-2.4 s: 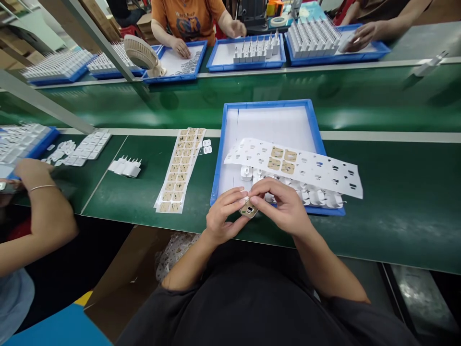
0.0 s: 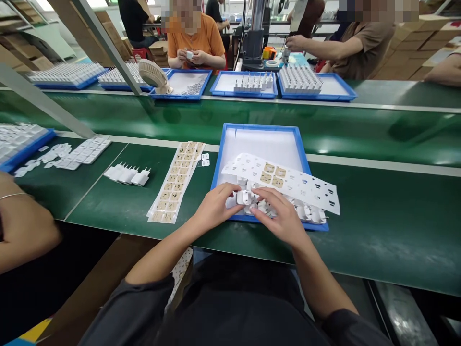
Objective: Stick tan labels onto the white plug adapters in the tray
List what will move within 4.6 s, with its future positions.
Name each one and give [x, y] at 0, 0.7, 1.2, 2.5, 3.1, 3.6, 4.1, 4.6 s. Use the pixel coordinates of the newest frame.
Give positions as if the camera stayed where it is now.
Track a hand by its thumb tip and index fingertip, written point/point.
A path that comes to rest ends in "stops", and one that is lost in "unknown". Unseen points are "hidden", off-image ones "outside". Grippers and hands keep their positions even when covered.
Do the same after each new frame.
white plug adapter: [244, 197] [251, 179] [243, 178] [222, 188] [244, 212] stops
tan label: [277, 183] hidden hidden [267, 183] [254, 225] [251, 213] stops
left hand: [244, 203]/[244, 193] [253, 175]/[252, 175] [244, 171]/[248, 171] [220, 185]/[224, 183] [248, 222]/[244, 203] stops
right hand: [252, 208]/[250, 193] [257, 178]/[252, 172] [257, 177]/[252, 177] [273, 179]/[272, 181] [261, 215]/[261, 216] [258, 208]/[260, 207] [257, 208]/[259, 209] [254, 208]/[258, 209]

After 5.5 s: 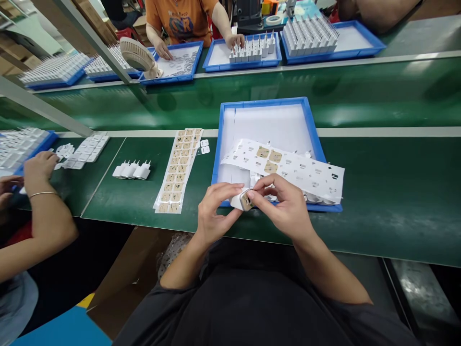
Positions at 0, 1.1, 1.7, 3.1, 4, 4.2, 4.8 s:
white plug adapter: [241, 201] [240, 202] [239, 198] [81, 199] [93, 171] stops
white plug adapter: hidden hidden hidden hidden [256, 193] [256, 193] [240, 186]
left hand: [244, 206]/[243, 191] [243, 203]/[237, 204] [245, 204]/[233, 194] [143, 186]/[127, 182] [116, 145]/[112, 156] [207, 165]/[200, 162] [243, 186]/[243, 174]
right hand: [248, 192]/[255, 189] [246, 198]/[246, 195] [240, 208]/[243, 189] [187, 251]/[184, 255] [263, 257]/[243, 259] [276, 225]/[263, 224] [273, 166]/[267, 159]

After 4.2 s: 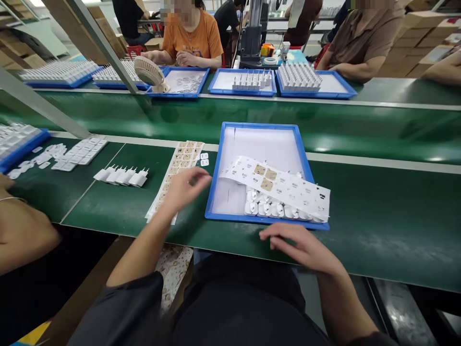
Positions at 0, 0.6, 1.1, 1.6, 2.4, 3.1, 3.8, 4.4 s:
white label backing sheet: [277, 184] [274, 181] [273, 181] [271, 180] [266, 175] stops
white plug adapter: [251, 208] [238, 200] [238, 204] [238, 204] [234, 199] [236, 197] [244, 197] [245, 204]
tan label: [267, 185] [267, 185] [261, 181] [261, 178] [262, 180] [258, 190] [254, 202] [252, 203]
left hand: [207, 177]/[200, 174] [241, 199]/[241, 189] [254, 191]/[255, 179] [253, 191]/[257, 179] [246, 184]/[251, 173] [230, 179]/[234, 186] [248, 207]/[241, 188] [246, 212]/[245, 195]
right hand: [271, 239]/[259, 238] [268, 183]/[263, 176] [260, 185]/[254, 175] [263, 180]/[257, 175] [269, 179]/[267, 182] [245, 218]/[244, 221] [257, 202]/[257, 203] [257, 199]/[260, 200]

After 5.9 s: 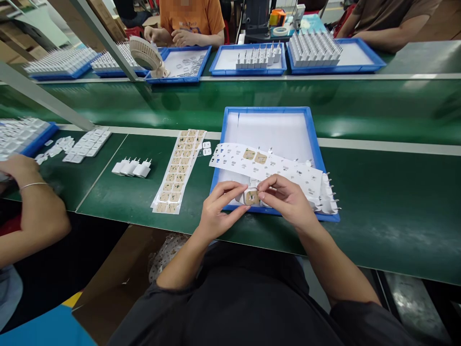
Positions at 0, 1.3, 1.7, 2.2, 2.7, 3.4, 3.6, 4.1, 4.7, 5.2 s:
white plug adapter: [249, 196] [247, 192] [253, 197] [254, 196] [255, 193] [230, 187] [179, 185] [76, 178] [103, 167] [103, 167]
tan label: [251, 197] [247, 192] [255, 199] [256, 201] [255, 196] [235, 227] [208, 258] hidden hidden hidden
left hand: [248, 204]/[250, 185] [246, 201]/[241, 184] [255, 204]/[252, 192] [253, 202]/[252, 196] [253, 201]/[248, 191] [232, 194]/[223, 181] [193, 187]/[180, 176] [100, 177]/[84, 173] [106, 157]/[92, 164] [234, 148]/[234, 139]
right hand: [257, 193]/[262, 193] [248, 200]/[247, 184] [257, 189]/[255, 190] [259, 191]/[253, 189] [251, 202]/[250, 186] [243, 226]/[239, 228] [206, 252]/[202, 256] [189, 259]/[178, 251] [279, 266]/[264, 250] [274, 171]/[267, 161]

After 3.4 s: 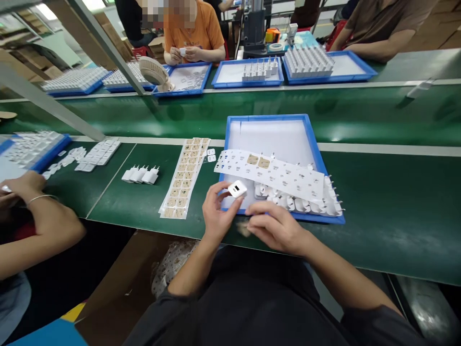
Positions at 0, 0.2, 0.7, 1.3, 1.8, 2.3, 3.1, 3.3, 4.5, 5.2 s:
white label backing sheet: [270, 170] [270, 170] [270, 170] [270, 170] [271, 172] [269, 175] [282, 164] [274, 147] [255, 148] [255, 148]
white plug adapter: [237, 190] [189, 189] [91, 185] [117, 174] [117, 174] [117, 174] [117, 174] [117, 174] hidden hidden
white plug adapter: hidden hidden hidden hidden hidden hidden hidden hidden [240, 180] [264, 202]
tan label: [243, 229] [216, 262] hidden hidden hidden hidden hidden hidden hidden hidden
tan label: [253, 160] [253, 160] [253, 160] [253, 160] [253, 160] [251, 167] [257, 170] hidden hidden [270, 202]
left hand: [238, 198]/[230, 186] [200, 192]/[188, 182] [110, 185]/[96, 181] [117, 165]/[104, 172] [238, 154]/[238, 146] [247, 164]/[236, 160] [252, 162]/[242, 154] [240, 144]/[233, 140] [241, 186]/[241, 173] [262, 208]/[262, 194]
right hand: [251, 227]/[247, 229] [215, 256]/[210, 260] [195, 266]/[184, 259] [287, 271]/[270, 255] [278, 175]/[270, 165] [254, 165]/[247, 160] [264, 169]/[260, 174] [285, 171]/[284, 172] [284, 191]/[282, 192] [278, 194]/[277, 192]

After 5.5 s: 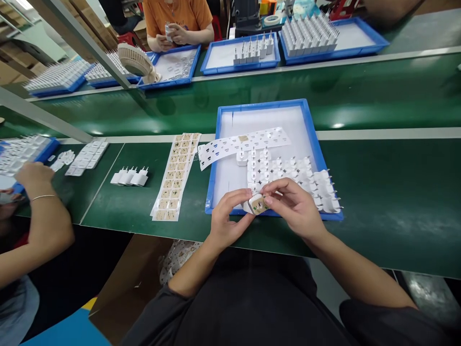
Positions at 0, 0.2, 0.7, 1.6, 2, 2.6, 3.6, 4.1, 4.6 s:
left hand: [253, 209]/[253, 196] [254, 210]/[253, 197] [253, 210]/[253, 197] [254, 209]/[254, 198] [256, 209]/[252, 198] [260, 210]/[253, 205] [263, 211]/[252, 208] [260, 210]/[250, 206] [263, 211]/[254, 210]
right hand: [265, 197]/[266, 194] [265, 197]/[266, 194] [263, 196]/[264, 193] [262, 197]/[264, 189] [258, 198]/[259, 186] [255, 211]/[258, 199] [266, 201]/[257, 197] [256, 214]/[254, 196] [267, 200]/[260, 201]

